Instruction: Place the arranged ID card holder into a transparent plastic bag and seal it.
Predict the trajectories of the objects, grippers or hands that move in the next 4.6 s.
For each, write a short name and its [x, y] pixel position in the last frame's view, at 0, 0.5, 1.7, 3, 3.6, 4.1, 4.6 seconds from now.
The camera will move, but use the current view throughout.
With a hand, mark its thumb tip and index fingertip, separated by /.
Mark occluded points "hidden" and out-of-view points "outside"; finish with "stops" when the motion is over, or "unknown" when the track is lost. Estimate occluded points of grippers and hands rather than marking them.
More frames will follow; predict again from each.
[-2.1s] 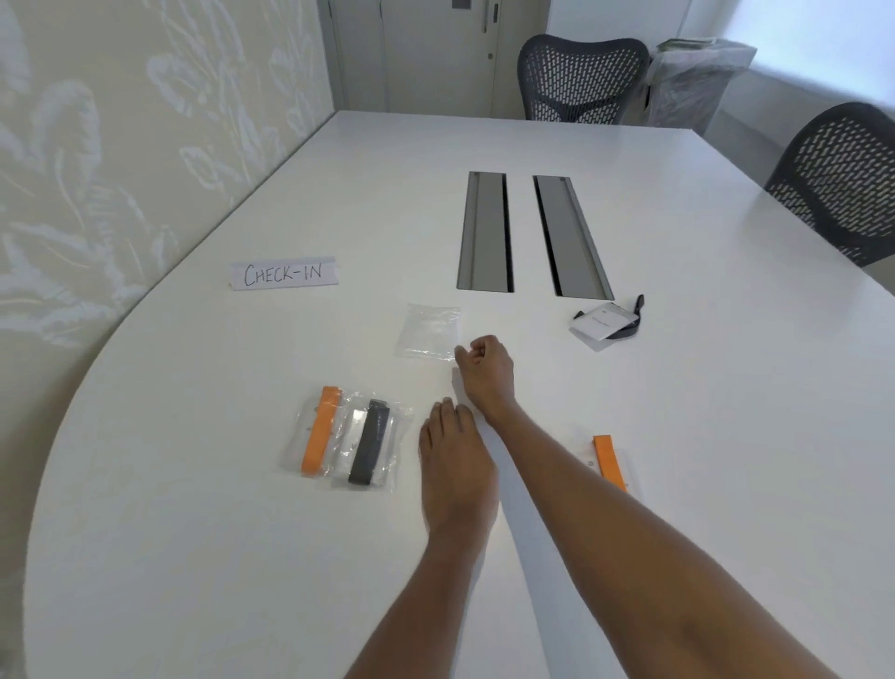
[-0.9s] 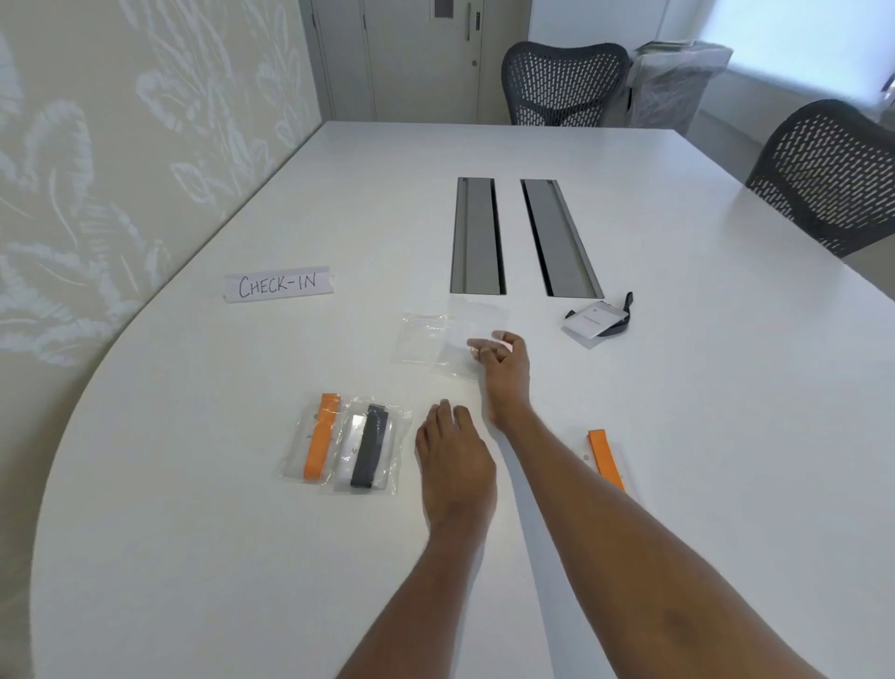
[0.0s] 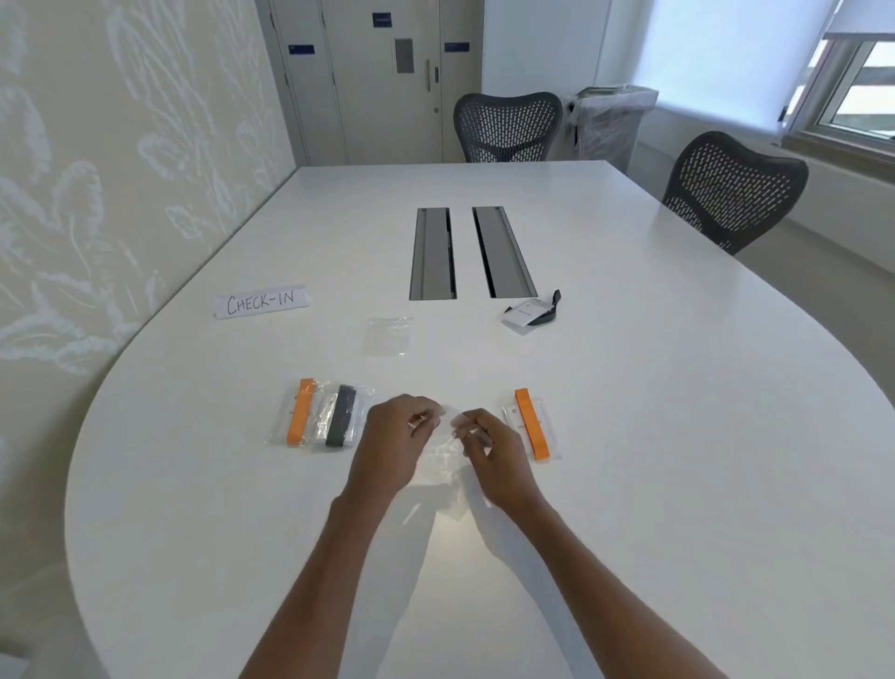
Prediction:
transparent plastic bag: [442, 445] [474, 444] [491, 437] [490, 450] [486, 428] [478, 427] [487, 424]
left hand: [432, 421]/[440, 412] [455, 437]/[460, 425] [476, 438]/[484, 440] [476, 453]/[480, 434] [469, 443]/[473, 428] [465, 435]/[462, 420] [465, 450]/[474, 432]
right hand: [472, 434]/[459, 429] [484, 434]/[487, 421] [490, 442]/[484, 451] [501, 436]/[504, 450] [496, 445]/[499, 458] [483, 449]/[483, 448] [497, 441]/[504, 429]

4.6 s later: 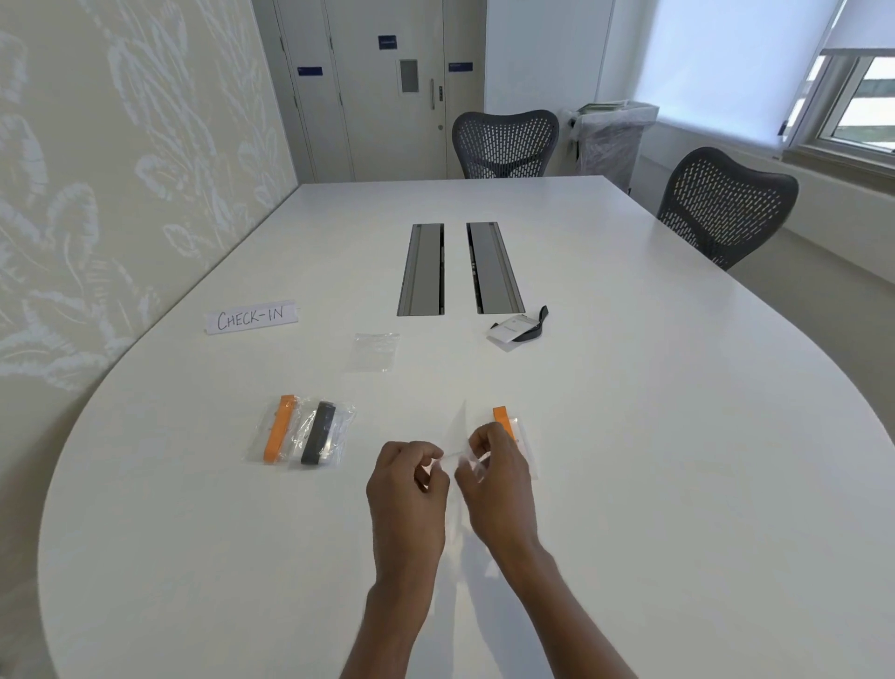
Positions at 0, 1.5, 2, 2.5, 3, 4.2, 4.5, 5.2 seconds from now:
transparent plastic bag: [453, 445] [431, 466] [431, 475] [433, 453] [447, 424] [445, 460] [436, 494] [453, 490]
ID card holder with orange lanyard: [508, 431] [508, 459] [486, 434] [455, 445] [455, 432] [448, 458] [434, 494] [448, 489]
left hand: [431, 471]/[439, 453] [419, 450]/[424, 440] [414, 441]/[417, 432] [415, 422]/[419, 413] [443, 447]/[456, 436] [430, 447]/[437, 443] [415, 437]/[422, 426] [424, 456]/[427, 453]
right hand: [465, 462]/[471, 450] [514, 444]/[514, 429] [506, 443]/[510, 441] [460, 464]/[474, 470] [469, 447]/[474, 460] [436, 470]/[435, 459] [457, 465]/[447, 458] [480, 457]/[480, 455]

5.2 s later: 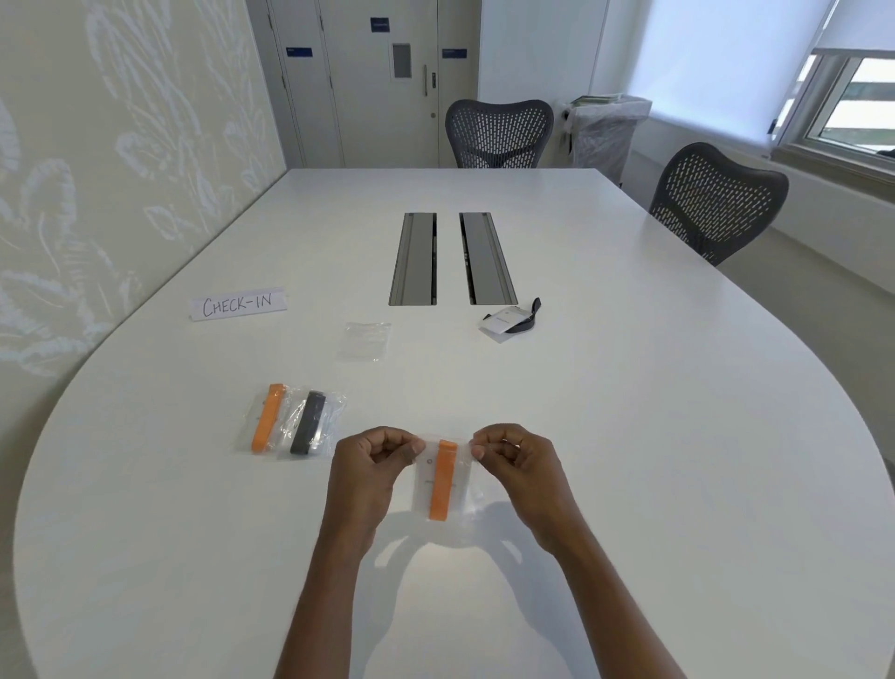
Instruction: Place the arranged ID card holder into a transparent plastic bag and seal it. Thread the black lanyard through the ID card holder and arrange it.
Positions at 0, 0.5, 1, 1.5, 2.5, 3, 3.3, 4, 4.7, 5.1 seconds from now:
transparent plastic bag: [446, 480] [442, 470] [462, 463] [462, 467] [385, 457] [353, 417] [350, 415] [337, 411] stops
ID card holder with orange lanyard: [443, 480] [441, 470] [461, 463] [458, 468] [380, 463] [349, 416] [346, 414] [332, 411] stops
left hand: [417, 446]/[420, 444] [418, 437]/[416, 435] [463, 444]/[470, 435] [471, 437]/[477, 435] [383, 413]/[384, 404] [287, 435]/[283, 412] [296, 439]/[295, 418] [292, 445]/[286, 415] [463, 402]/[460, 386] [464, 406]/[460, 392]
right hand: [474, 448]/[474, 446] [479, 453]/[469, 447] [489, 439]/[485, 430] [487, 438]/[501, 430] [370, 469]/[378, 457] [335, 421]/[366, 404] [334, 428]/[341, 413] [328, 444]/[328, 427] [493, 383]/[499, 367] [500, 339]/[510, 308]

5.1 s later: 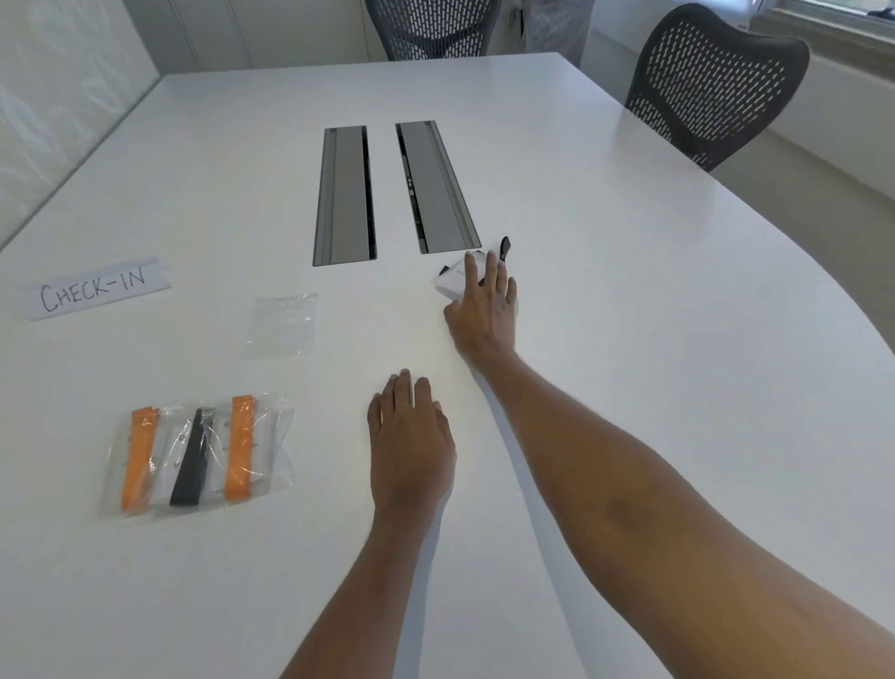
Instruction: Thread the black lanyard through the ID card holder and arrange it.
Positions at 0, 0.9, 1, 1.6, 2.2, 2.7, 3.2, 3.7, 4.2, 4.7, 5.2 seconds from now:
ID card holder with black lanyard: [464, 277] [451, 329] [453, 352] [417, 459] [434, 488] [414, 509] [422, 457] [396, 446] [399, 453] [405, 445] [432, 469]
left hand: [426, 408]/[419, 386] [417, 404]/[412, 380] [407, 403]/[404, 378] [397, 467]/[410, 444] [397, 480]/[392, 453] [386, 492]/[389, 467] [391, 509]/[373, 437] [361, 469]/[346, 447] [365, 468]/[346, 459] [376, 481]/[371, 458] [396, 490]/[397, 464]
right hand: [464, 303]/[474, 259] [471, 363]/[459, 327] [470, 384]/[457, 350] [454, 489]/[436, 493] [450, 510]/[430, 515] [461, 479]/[420, 459] [427, 473]/[407, 478] [415, 551]/[378, 590] [418, 557]/[397, 635] [439, 515]/[429, 518] [498, 376]/[498, 381]

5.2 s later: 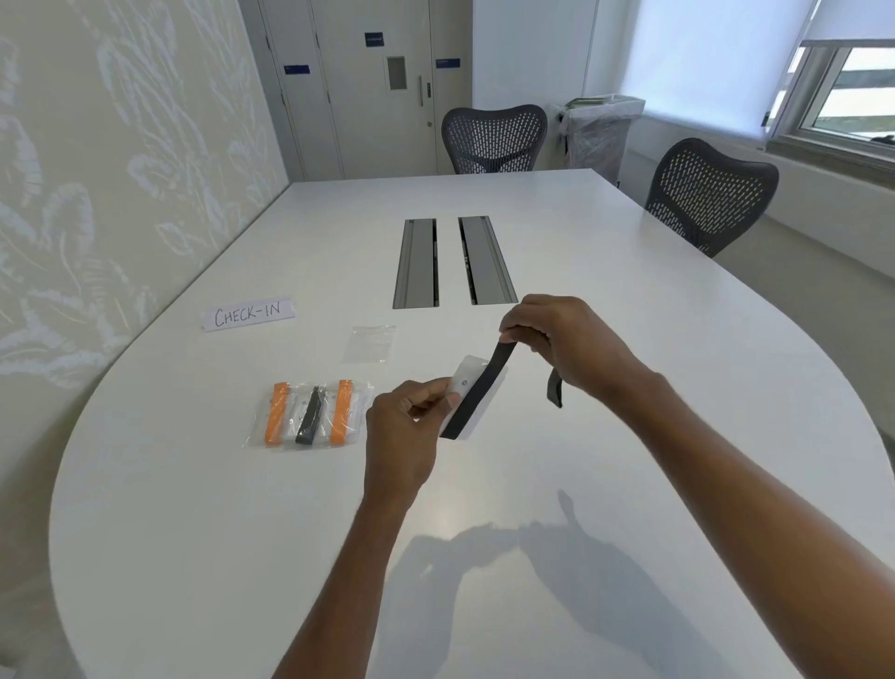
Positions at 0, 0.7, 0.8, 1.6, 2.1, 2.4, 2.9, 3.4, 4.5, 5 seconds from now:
ID card holder with black lanyard: [473, 396] [478, 433] [476, 434] [461, 403] [460, 408] [478, 422] [492, 436] [496, 448] [507, 444] [511, 457]
left hand: [453, 395]/[455, 380] [460, 421]/[469, 407] [456, 423]/[468, 409] [443, 403]/[445, 396] [439, 405]/[439, 399] [454, 428]/[459, 422] [474, 432]/[482, 424] [479, 443]/[483, 440] [497, 428]/[486, 412] [458, 418]/[456, 409]
right hand: [511, 329]/[512, 335] [508, 361]/[509, 369] [506, 378]/[506, 385] [460, 448]/[448, 457] [470, 464]/[443, 484] [487, 456]/[463, 474] [506, 426]/[501, 455] [491, 424]/[504, 406] [512, 407]/[504, 406] [524, 392]/[517, 393]

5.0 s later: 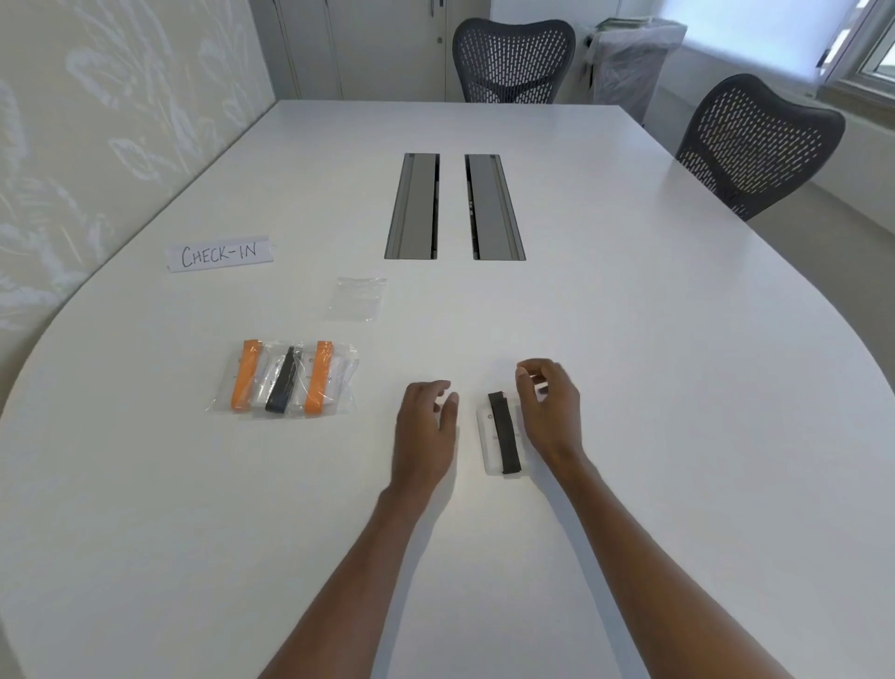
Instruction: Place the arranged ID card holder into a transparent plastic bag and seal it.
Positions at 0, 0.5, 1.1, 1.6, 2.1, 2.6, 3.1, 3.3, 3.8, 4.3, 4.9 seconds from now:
transparent plastic bag: [357, 298] [357, 298] [353, 302] [373, 330] [417, 318] [425, 376] [415, 380] [429, 397] [429, 394] [433, 390] [429, 383]
left hand: [449, 397]/[449, 385] [406, 394]/[393, 366] [409, 394]/[395, 368] [409, 393]/[395, 369] [405, 399]/[401, 378] [405, 368]/[420, 372] [408, 386]/[415, 370] [422, 392]/[428, 380] [446, 400]/[443, 403] [442, 400]/[441, 395] [430, 391]/[432, 394]
right hand: [527, 373]/[519, 373] [398, 323]/[398, 321] [382, 283]/[383, 283] [414, 314]/[402, 313] [458, 327]/[447, 328] [442, 388]/[445, 394] [428, 403]/[422, 393] [440, 397]/[434, 386] [444, 420]/[446, 415] [456, 409]/[444, 410] [464, 412]/[458, 414]

